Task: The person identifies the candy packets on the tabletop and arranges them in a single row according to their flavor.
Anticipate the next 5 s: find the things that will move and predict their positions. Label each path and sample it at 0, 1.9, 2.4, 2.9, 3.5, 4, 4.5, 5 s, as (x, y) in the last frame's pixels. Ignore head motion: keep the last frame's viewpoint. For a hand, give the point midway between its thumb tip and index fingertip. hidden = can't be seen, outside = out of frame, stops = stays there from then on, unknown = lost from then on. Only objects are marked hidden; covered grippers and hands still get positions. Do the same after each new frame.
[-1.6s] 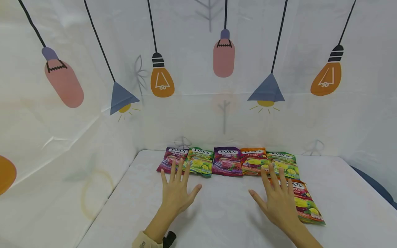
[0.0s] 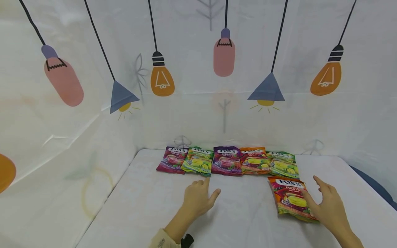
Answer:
orange Fox's Fruits candy packet: (293, 198) hidden (289, 205) (279, 207) (256, 202) (237, 196) (220, 190) (207, 185)

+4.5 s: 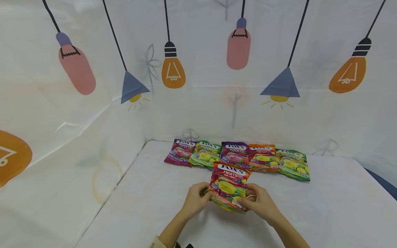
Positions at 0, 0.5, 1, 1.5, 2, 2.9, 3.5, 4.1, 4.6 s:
orange Fox's Fruits candy packet: (229, 187) (215, 180) (201, 176) (189, 177) (174, 173) (154, 174) stops
left hand: (215, 193) (201, 186) (188, 183) (175, 184) (158, 180) (137, 180) (134, 179) (133, 182) (132, 183)
right hand: (241, 195) (226, 188) (211, 185) (199, 184) (182, 182) (158, 185) (157, 182) (158, 185) (160, 187)

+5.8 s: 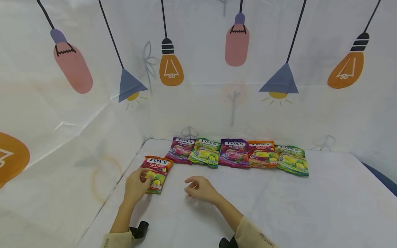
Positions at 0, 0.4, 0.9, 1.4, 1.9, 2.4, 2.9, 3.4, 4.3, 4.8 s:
left hand: (147, 176) (176, 175) (198, 178) (213, 181) (230, 183) (242, 179) (249, 175) (255, 170) stops
right hand: (185, 189) (208, 191) (233, 192) (254, 191) (267, 184) (276, 177) (279, 173) (281, 164) stops

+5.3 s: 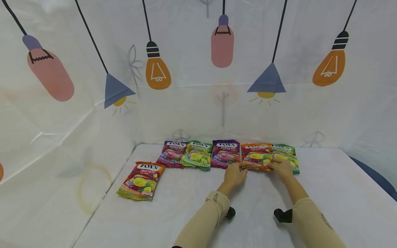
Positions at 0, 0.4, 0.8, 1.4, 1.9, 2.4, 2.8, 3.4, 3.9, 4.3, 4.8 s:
orange Fox's Fruits candy packet: (257, 157) (258, 161) (258, 166) (257, 170) (251, 171) (243, 175) (239, 179) (230, 183) (222, 184) (215, 184) (206, 185)
left hand: (247, 170) (247, 170) (247, 174) (245, 179) (238, 181) (231, 186) (226, 190) (218, 194) (209, 195) (203, 195) (194, 196)
right hand: (274, 164) (276, 166) (274, 172) (270, 177) (263, 181) (256, 184) (252, 189) (243, 192) (234, 193) (226, 194) (216, 195)

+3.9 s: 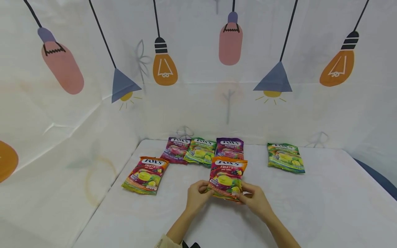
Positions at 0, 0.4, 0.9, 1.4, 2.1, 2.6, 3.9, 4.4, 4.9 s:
orange Fox's Fruits candy packet: (226, 180) (219, 180) (211, 180) (201, 180) (186, 180) (179, 179) (178, 180) stops
left hand: (214, 190) (206, 191) (198, 191) (187, 191) (171, 191) (163, 189) (160, 190) (159, 193) (159, 195)
right hand: (237, 190) (229, 190) (220, 191) (209, 191) (193, 190) (185, 190) (186, 201) (187, 204) (189, 206)

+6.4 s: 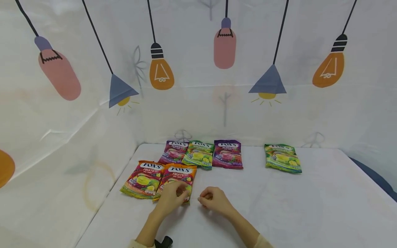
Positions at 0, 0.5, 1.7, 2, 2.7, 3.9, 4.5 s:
left hand: (189, 192) (206, 192) (219, 181) (218, 176) (219, 165) stops
right hand: (199, 203) (216, 201) (248, 192) (248, 186) (244, 174) (243, 164) (244, 167)

